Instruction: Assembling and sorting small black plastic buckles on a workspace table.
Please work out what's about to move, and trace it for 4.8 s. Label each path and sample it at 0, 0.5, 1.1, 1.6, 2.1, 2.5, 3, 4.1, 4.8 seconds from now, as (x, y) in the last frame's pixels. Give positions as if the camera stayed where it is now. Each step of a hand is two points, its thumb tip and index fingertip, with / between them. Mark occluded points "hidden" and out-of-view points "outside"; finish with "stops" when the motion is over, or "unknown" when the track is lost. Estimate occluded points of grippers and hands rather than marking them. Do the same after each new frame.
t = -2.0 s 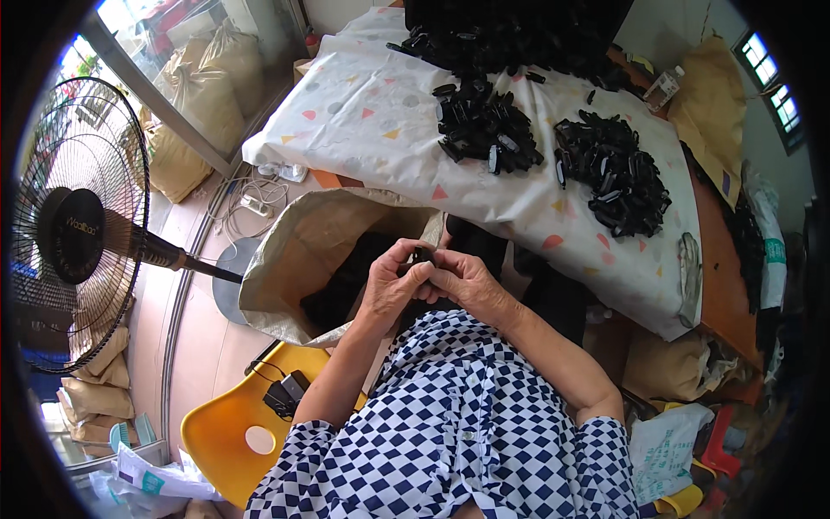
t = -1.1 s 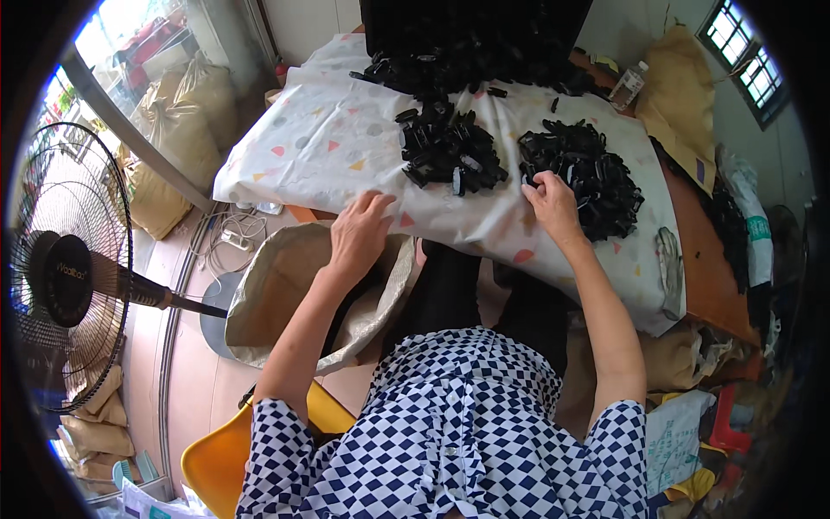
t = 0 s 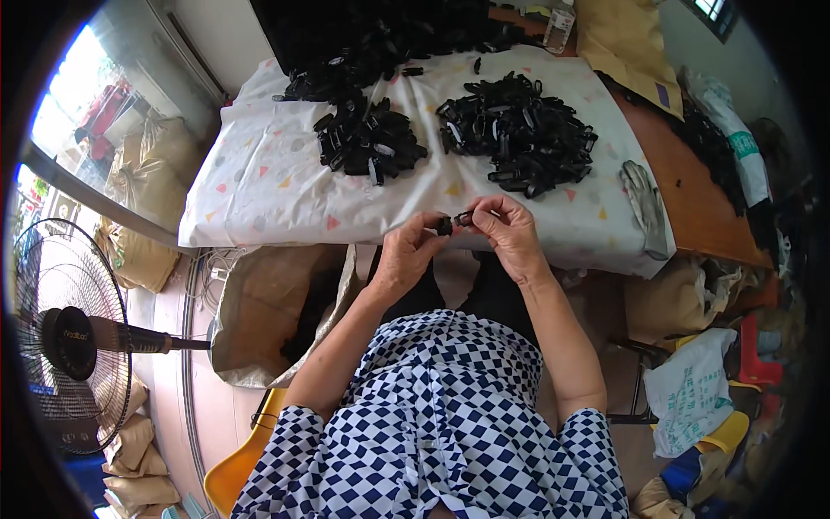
black plastic buckle base: (444, 226) (445, 247) (440, 282) (438, 270) (442, 272) (440, 269) hidden hidden hidden
black plastic buckle lever: (464, 219) (461, 247) (448, 282) (444, 275) hidden hidden hidden hidden hidden
black plastic buckle base: hidden hidden hidden hidden hidden hidden (373, 167) (418, 160) (426, 173)
left hand: (443, 239)/(441, 221) (446, 258)/(449, 237) (439, 292)/(440, 273) (430, 262)/(437, 253) (436, 250)/(459, 257) (431, 246)/(444, 250) (367, 185)/(382, 173) (433, 175)/(416, 152) (449, 179)/(445, 173)
right hand: (476, 214)/(476, 210) (469, 245)/(469, 241) (452, 282)/(457, 281) (452, 260)/(419, 275) (448, 263)/(433, 286) (451, 274)/(441, 277) (502, 177)/(501, 170) (442, 147)/(446, 151) (441, 169)/(441, 169)

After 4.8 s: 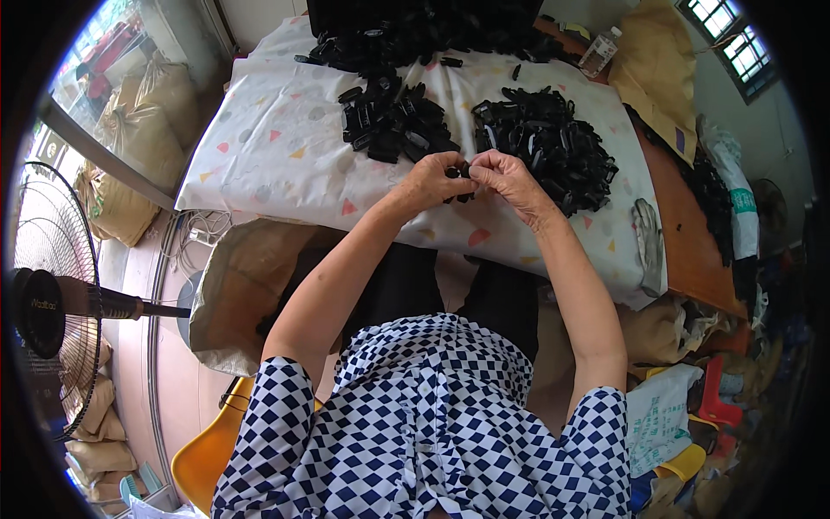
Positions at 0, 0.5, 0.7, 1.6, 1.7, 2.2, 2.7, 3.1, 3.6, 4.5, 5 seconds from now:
black plastic buckle base: (454, 171) (453, 166) (452, 164) (479, 204) (482, 209) (488, 240) (483, 318) (505, 324) (467, 302) (459, 300) (459, 278)
black plastic buckle lever: (467, 170) (468, 160) (493, 152) (496, 201) (498, 212) (500, 242) (489, 320) (512, 326) (469, 305) (464, 304) (462, 279)
left hand: (478, 183)/(472, 175) (474, 172)/(471, 173) (475, 167)/(469, 169) (478, 216)/(480, 198) (482, 223)/(484, 205) (486, 255)/(493, 233) (479, 329)/(483, 311) (503, 338)/(509, 318) (466, 292)/(480, 292) (448, 294)/(451, 290) (449, 297)/(444, 288)
right hand: (471, 171)/(471, 170) (476, 148)/(475, 154) (513, 133)/(504, 141) (504, 202)/(504, 196) (506, 210)/(505, 204) (506, 241)/(508, 237) (493, 319)/(497, 316) (521, 330)/(505, 315) (477, 299)/(455, 315) (451, 314)/(463, 305) (455, 298)/(454, 279)

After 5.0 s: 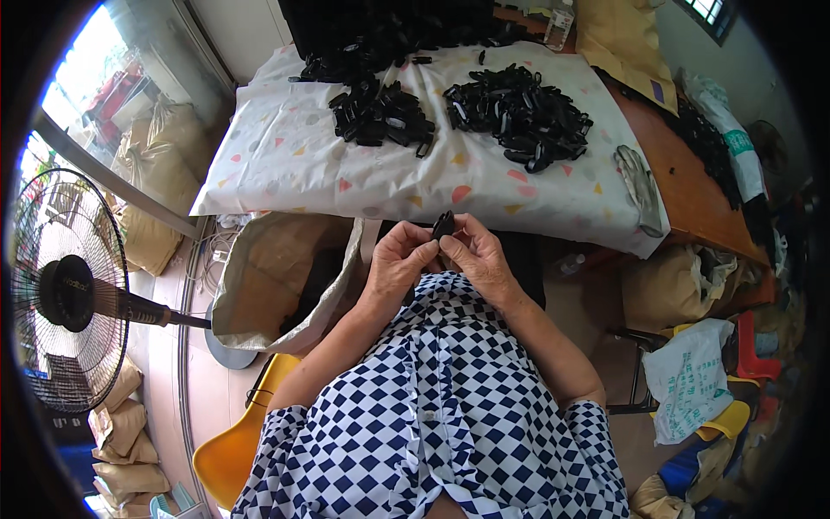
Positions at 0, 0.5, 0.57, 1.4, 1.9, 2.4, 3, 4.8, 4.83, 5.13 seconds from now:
black plastic buckle base: (444, 226) (426, 253) (424, 254) hidden hidden hidden hidden hidden hidden hidden
black plastic buckle lever: (446, 226) (430, 254) (428, 255) hidden hidden hidden hidden hidden hidden hidden
black plastic buckle lever: (424, 148) (424, 148) (424, 148) (428, 152) (436, 144) (459, 161) (455, 205) (454, 224) (453, 224) (447, 230)
black plastic buckle base: hidden hidden hidden hidden hidden (406, 147) (441, 205) (451, 222) (450, 222) (445, 228)
left hand: (435, 242)/(432, 237) (432, 264)/(438, 245) (431, 264)/(437, 249) (329, 207)/(326, 195) (390, 145)/(403, 136) (407, 157)/(400, 146) (443, 217)/(444, 194) (446, 220)/(459, 221) (447, 219)/(462, 220) (439, 215)/(458, 221)
right hand: (442, 242)/(441, 230) (431, 267)/(423, 266) (430, 268)/(423, 268) (442, 161)/(432, 153) (436, 153)/(437, 142) (464, 162)/(457, 161) (464, 204)/(458, 202) (463, 222)/(446, 243) (462, 223)/(448, 242) (456, 223)/(440, 244)

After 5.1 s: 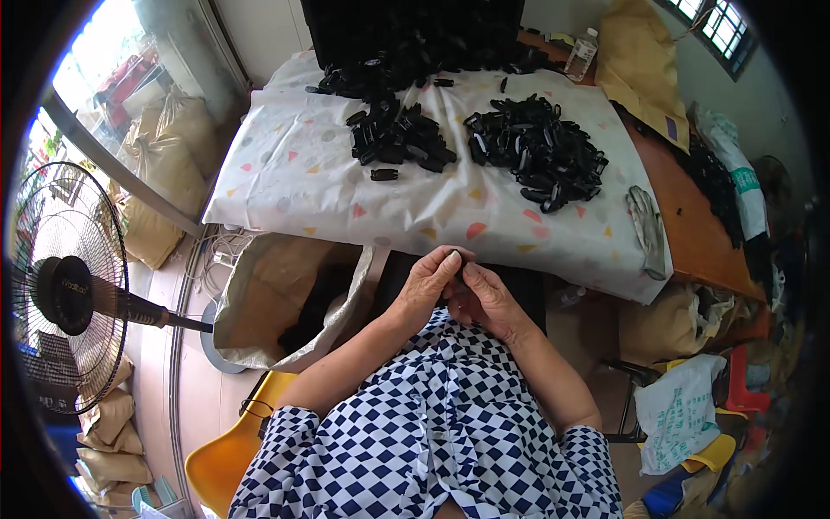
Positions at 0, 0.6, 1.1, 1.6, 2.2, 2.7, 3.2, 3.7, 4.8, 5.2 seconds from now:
black plastic buckle lever: (460, 269) (468, 240) (489, 187) (470, 190) (451, 195) hidden hidden hidden hidden hidden
black plastic buckle base: (459, 266) (466, 237) (485, 188) (467, 190) (449, 193) hidden hidden hidden hidden hidden
black plastic buckle base: (384, 174) (384, 174) (384, 174) (384, 174) (384, 174) (384, 187) (401, 195) (440, 201) (447, 215) (456, 232)
black plastic buckle lever: hidden hidden hidden hidden hidden (532, 190) (513, 171) (486, 194) (458, 211) (461, 232)
left hand: (454, 253)/(471, 259) (463, 230)/(480, 232) (475, 199)/(473, 191) (472, 190)/(477, 183) (452, 190)/(453, 185) (376, 195)/(371, 187) (395, 203)/(398, 187) (438, 208)/(443, 192) (444, 221)/(449, 201) (450, 240)/(454, 221)
right hand: (470, 262)/(453, 281) (469, 244)/(457, 237) (486, 191)/(485, 194) (471, 200)/(465, 200) (460, 206)/(454, 205) (539, 197)/(533, 183) (515, 172)/(515, 159) (486, 202)/(483, 186) (463, 207)/(466, 209) (464, 232)/(467, 243)

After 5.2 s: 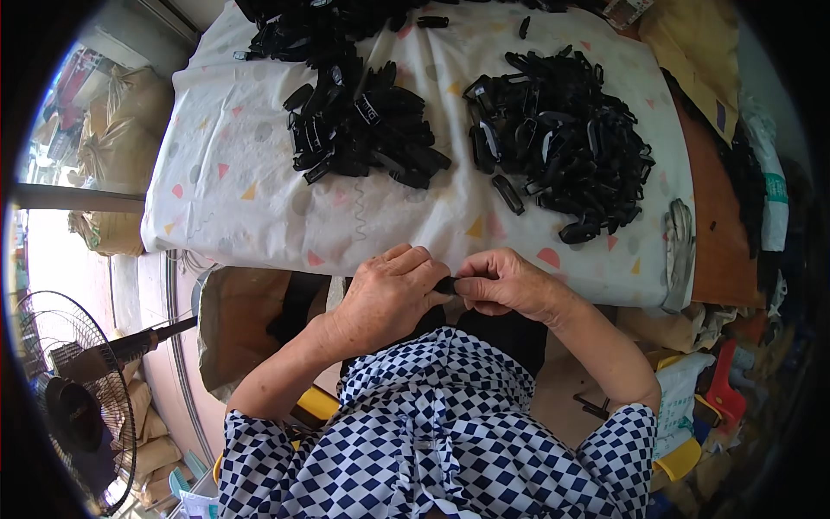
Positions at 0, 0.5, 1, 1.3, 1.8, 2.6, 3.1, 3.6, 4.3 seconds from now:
black plastic buckle base: (444, 284) (418, 286) (297, 326) hidden hidden hidden hidden hidden hidden
black plastic buckle lever: (451, 285) (426, 290) (301, 326) hidden hidden hidden hidden hidden hidden
black plastic buckle lever: (507, 195) (507, 195) (507, 195) (502, 187) (509, 197) (460, 223) (436, 247) (447, 250) hidden
black plastic buckle base: hidden hidden hidden hidden hidden (432, 225) (426, 251) (435, 251) hidden
left hand: (436, 297)/(442, 274) (414, 295)/(428, 273) (319, 336)/(315, 318) (324, 263)/(318, 239) (382, 173)/(384, 169) (426, 239)/(432, 212) (424, 266)/(424, 240) (432, 254)/(441, 240) (389, 195)/(406, 182)
right hand: (455, 286)/(458, 295) (445, 291)/(400, 292) (418, 314)/(412, 273) (500, 205)/(513, 192) (490, 202)/(496, 184) (468, 219)/(466, 214) (442, 250)/(447, 251) (455, 250)/(410, 256) (551, 209)/(554, 193)

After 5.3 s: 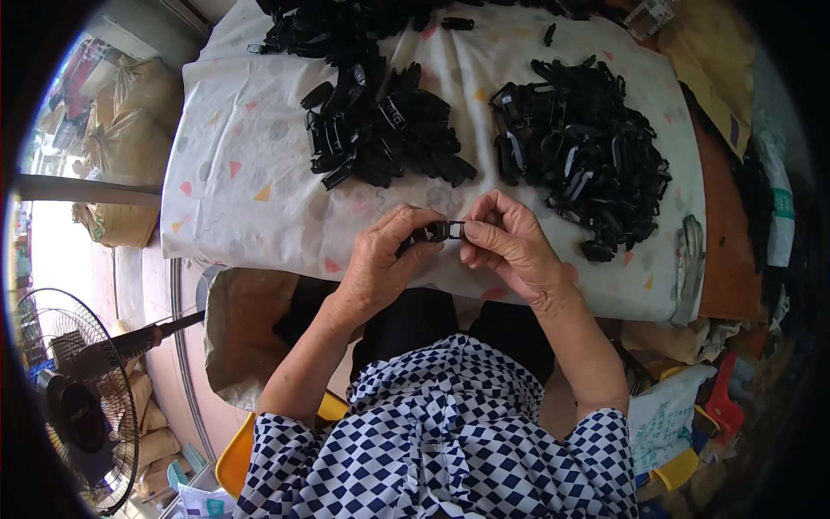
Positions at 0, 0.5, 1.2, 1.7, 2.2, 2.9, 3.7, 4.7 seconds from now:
black plastic buckle base: (431, 232) (451, 250) (438, 253) (273, 325) hidden hidden hidden hidden
black plastic buckle lever: (455, 230) (462, 251) (445, 255) (275, 325) hidden hidden hidden hidden
black plastic buckle base: hidden hidden hidden hidden hidden hidden (494, 192) (470, 213)
black plastic buckle lever: hidden hidden hidden hidden hidden hidden (552, 163) (547, 181)
left hand: (433, 249)/(439, 220) (447, 263)/(453, 239) (453, 265)/(460, 243) (284, 324)/(275, 314) (362, 210)/(371, 190) (438, 148)/(445, 127) (495, 204)/(496, 185) (472, 228)/(473, 206)
right hand: (472, 225)/(477, 217) (469, 250)/(470, 253) (463, 257)/(422, 259) (569, 247)/(586, 196) (562, 148)/(573, 111) (524, 157)/(515, 136) (543, 174)/(555, 153) (548, 177)/(549, 176)

